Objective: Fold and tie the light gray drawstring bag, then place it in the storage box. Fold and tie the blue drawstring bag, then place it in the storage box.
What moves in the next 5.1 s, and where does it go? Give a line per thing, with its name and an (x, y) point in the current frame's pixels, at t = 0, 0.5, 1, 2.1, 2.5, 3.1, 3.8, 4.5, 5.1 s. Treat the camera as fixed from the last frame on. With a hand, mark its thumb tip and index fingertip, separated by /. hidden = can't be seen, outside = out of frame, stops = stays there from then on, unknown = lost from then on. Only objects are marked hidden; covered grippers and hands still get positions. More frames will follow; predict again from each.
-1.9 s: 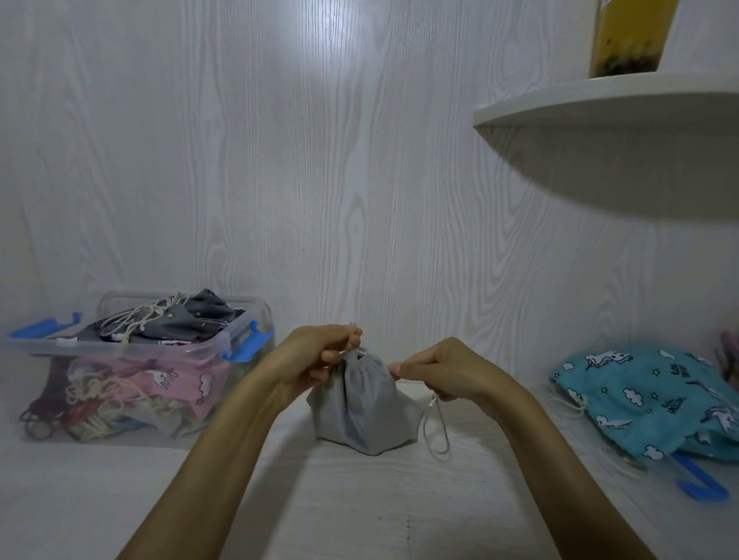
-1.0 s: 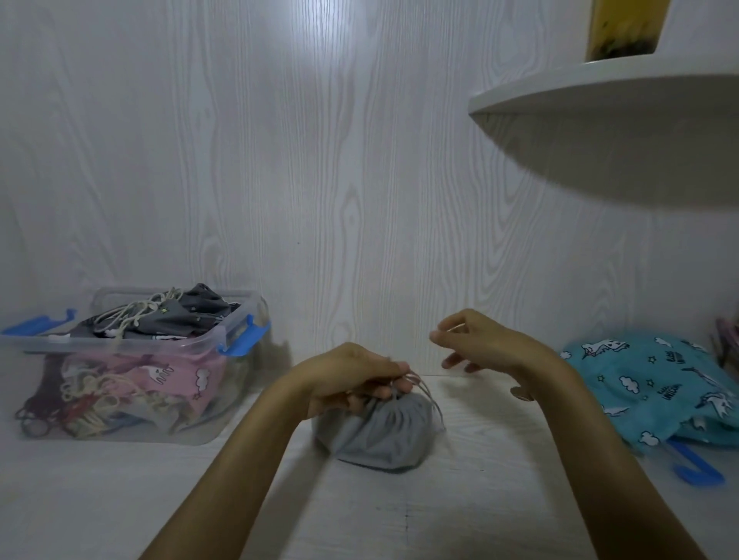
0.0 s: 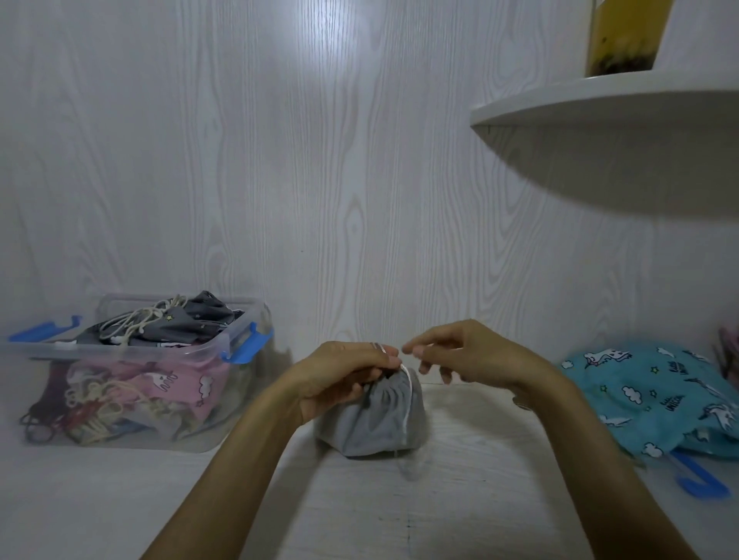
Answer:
light gray drawstring bag: (374, 416) (370, 418) (373, 414) (371, 398) (372, 409) (368, 439) (287, 294) (180, 311) (192, 305)
left hand: (401, 366)/(403, 360) (391, 370)/(390, 356) (390, 350)/(390, 340) (363, 344)/(367, 342) (355, 354)/(367, 350) (351, 434)/(330, 433) (252, 294)/(249, 287) (173, 332)/(188, 327) (336, 307)/(350, 301)
right hand: (410, 349)/(397, 353) (392, 372)/(380, 367) (389, 353)/(388, 358) (395, 328)/(387, 335) (394, 330)/(415, 363) (369, 422)/(384, 401) (319, 301)/(315, 261) (222, 326)/(221, 345) (462, 379)/(442, 380)

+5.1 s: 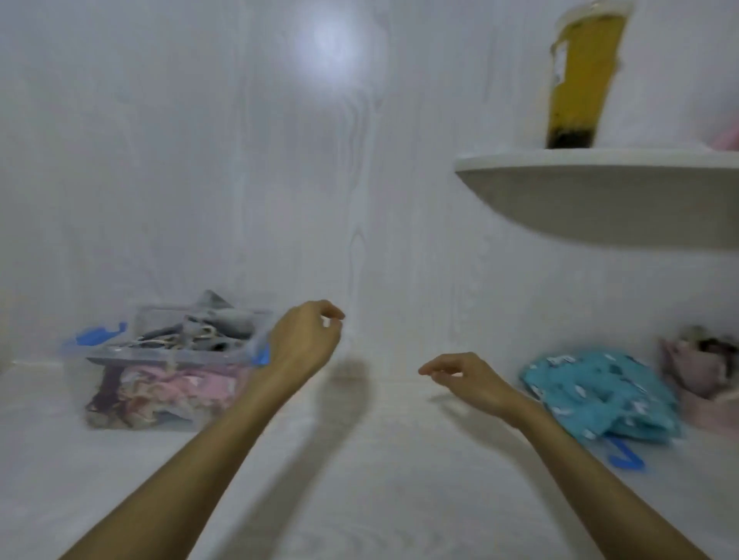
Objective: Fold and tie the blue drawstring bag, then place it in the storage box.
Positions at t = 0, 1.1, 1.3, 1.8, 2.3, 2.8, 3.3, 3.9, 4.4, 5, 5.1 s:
blue unicorn-print drawstring bag: (600, 395) (546, 304) (458, 299) (378, 417) (390, 398) (403, 429) (412, 433) (416, 433) (415, 410) (405, 425) (406, 429)
left hand: (332, 317)/(342, 311) (487, 263)/(500, 257) (425, 252)/(431, 255) (337, 403)/(351, 383) (366, 403)/(364, 384) (401, 486)/(364, 482) (275, 457)/(274, 457) (365, 471)/(363, 443) (364, 429)/(349, 447) (334, 482)/(336, 495) (359, 490)/(349, 529)
right hand: (429, 372)/(413, 373) (566, 284)/(560, 270) (484, 289)/(479, 271) (437, 363)/(409, 353) (421, 419)/(407, 405) (411, 523)/(440, 476) (536, 461)/(534, 468) (449, 483)/(449, 459) (444, 431)/(450, 453) (435, 502)/(440, 463) (417, 497)/(433, 466)

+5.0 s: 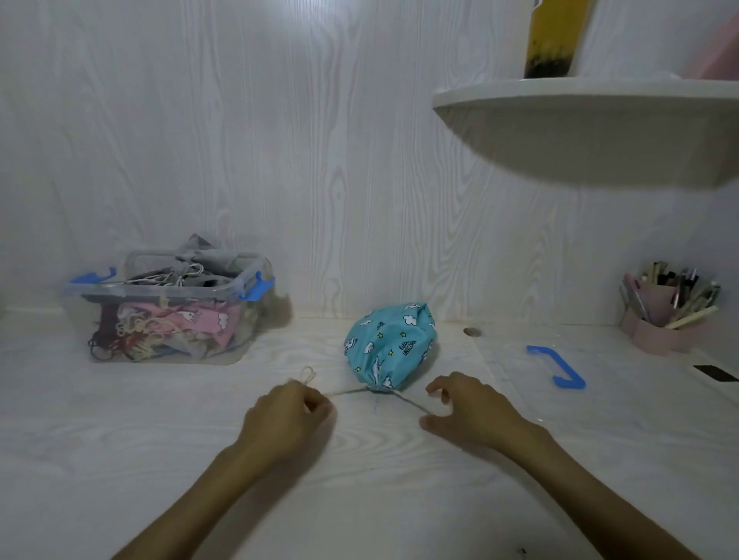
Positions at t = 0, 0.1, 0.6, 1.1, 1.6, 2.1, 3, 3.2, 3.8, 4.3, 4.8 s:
blue unicorn-print drawstring bag: (390, 345) (390, 346) (387, 334) (374, 330) (379, 327) (380, 329) (393, 342) (392, 335) (388, 334) stops
left hand: (329, 399)/(331, 411) (351, 405)/(343, 435) (346, 344)/(356, 353) (327, 326)/(338, 327) (343, 258)/(360, 264) (379, 299)/(387, 308) (395, 311)/(409, 325) (387, 299)/(404, 313) (379, 288)/(384, 307) (371, 294)/(377, 287) (366, 299)/(371, 288)
right hand: (418, 415)/(424, 386) (402, 411)/(418, 388) (392, 358)/(396, 358) (372, 339)/(380, 354) (379, 302)/(385, 318) (402, 282)/(412, 303) (383, 301)/(385, 309) (392, 273)/(387, 288) (387, 306)/(387, 295) (386, 273)/(380, 289) (364, 303)/(360, 300)

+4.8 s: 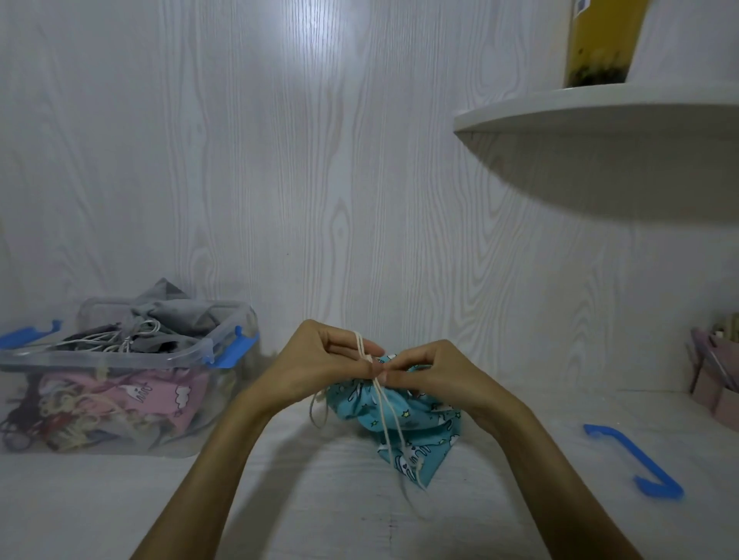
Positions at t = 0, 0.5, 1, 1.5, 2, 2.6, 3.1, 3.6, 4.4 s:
blue unicorn-print drawstring bag: (404, 419) (405, 417) (408, 407) (403, 416) (404, 400) (396, 410) (427, 427) (420, 428) (416, 415)
left hand: (376, 371)/(383, 355) (385, 350)/(381, 342) (374, 333)/(378, 336) (380, 344)/(385, 337) (338, 318)/(350, 315) (346, 331)/(364, 337) (433, 411)/(442, 435) (397, 361)/(414, 397) (398, 341)/(408, 363)
right hand: (374, 377)/(368, 372) (382, 364)/(369, 375) (461, 319)/(461, 311) (384, 357)/(369, 358) (401, 344)/(401, 347) (388, 388)/(396, 409) (396, 321)/(379, 332) (394, 376)/(380, 365) (410, 329)/(416, 361)

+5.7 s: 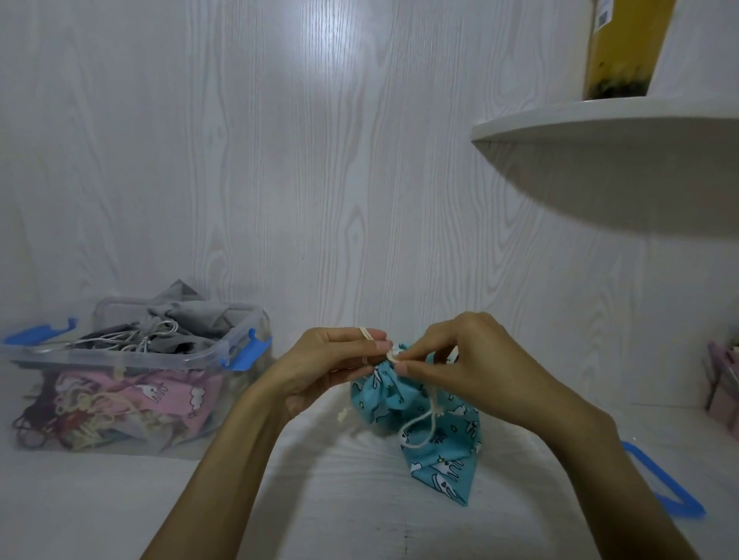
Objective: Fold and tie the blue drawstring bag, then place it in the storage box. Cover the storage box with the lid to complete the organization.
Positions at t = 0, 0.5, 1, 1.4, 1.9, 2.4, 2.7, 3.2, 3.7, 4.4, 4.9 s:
blue unicorn-print drawstring bag: (425, 420) (427, 426) (428, 419) (428, 406) (428, 404) (435, 416) (427, 429) (384, 327) (130, 263) (121, 342) (97, 321)
left hand: (388, 351)/(394, 343) (390, 382)/(397, 370) (395, 342)/(389, 337) (376, 331)/(383, 326) (381, 322)/(381, 324) (417, 374)/(399, 380) (420, 419)/(404, 388) (366, 326)/(367, 321) (109, 269)/(129, 250) (97, 363)/(113, 347) (218, 254)/(235, 253)
right hand: (389, 361)/(386, 362) (393, 372)/(386, 377) (401, 342)/(389, 352) (426, 322)/(423, 327) (431, 330)/(439, 341) (433, 383)/(451, 382) (420, 404)/(444, 398) (396, 317)/(393, 316) (164, 264)/(171, 245) (135, 333)/(180, 329) (306, 320)/(300, 325)

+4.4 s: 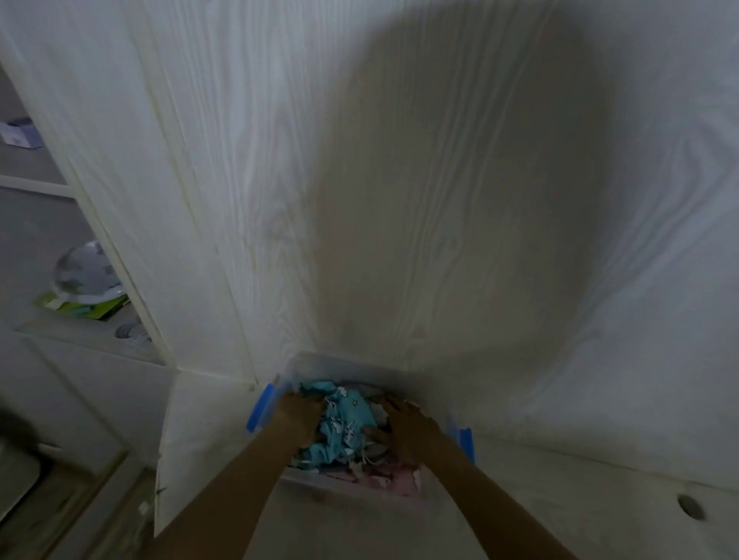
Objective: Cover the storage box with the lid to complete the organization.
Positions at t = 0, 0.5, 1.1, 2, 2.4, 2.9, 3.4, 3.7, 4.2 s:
clear plastic lid with blue handle: outside outside outside (617, 504) (361, 429) (352, 427) (357, 424) stops
left hand: (321, 432)/(318, 399) (448, 391)/(448, 364) outside (579, 454)/(533, 431) (261, 391)/(256, 389) (263, 413)/(250, 412) (283, 401)/(267, 394) (282, 404)/(249, 396) (283, 411)/(262, 415)
right hand: (357, 425)/(373, 392) (536, 472)/(522, 463) outside (736, 508)/(689, 450) (421, 394)/(414, 369) (433, 402)/(456, 390) (433, 393)/(440, 411) (437, 397)/(447, 430) (433, 444)/(454, 450)

